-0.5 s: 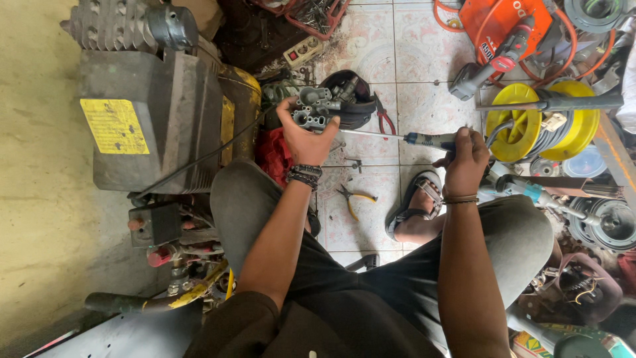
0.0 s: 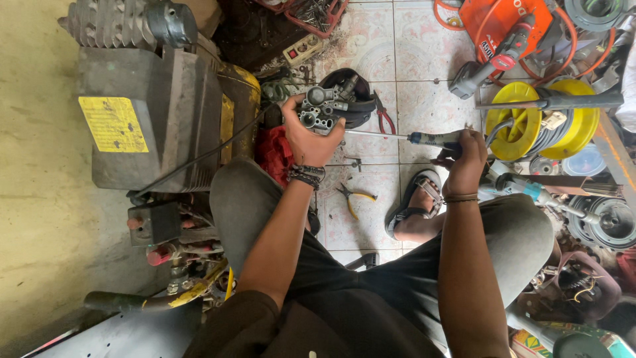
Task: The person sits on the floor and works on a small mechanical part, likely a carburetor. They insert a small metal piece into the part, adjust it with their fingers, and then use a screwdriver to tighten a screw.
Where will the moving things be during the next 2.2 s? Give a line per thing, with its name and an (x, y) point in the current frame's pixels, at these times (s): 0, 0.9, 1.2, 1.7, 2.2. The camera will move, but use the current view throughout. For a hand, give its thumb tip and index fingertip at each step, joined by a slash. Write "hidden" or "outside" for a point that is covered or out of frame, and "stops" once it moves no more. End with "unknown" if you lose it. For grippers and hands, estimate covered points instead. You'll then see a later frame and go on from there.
right hand: (464, 132)/(456, 139) (459, 132)/(453, 136) (461, 129)/(452, 139) (450, 137)/(442, 134) (454, 132)/(447, 134)

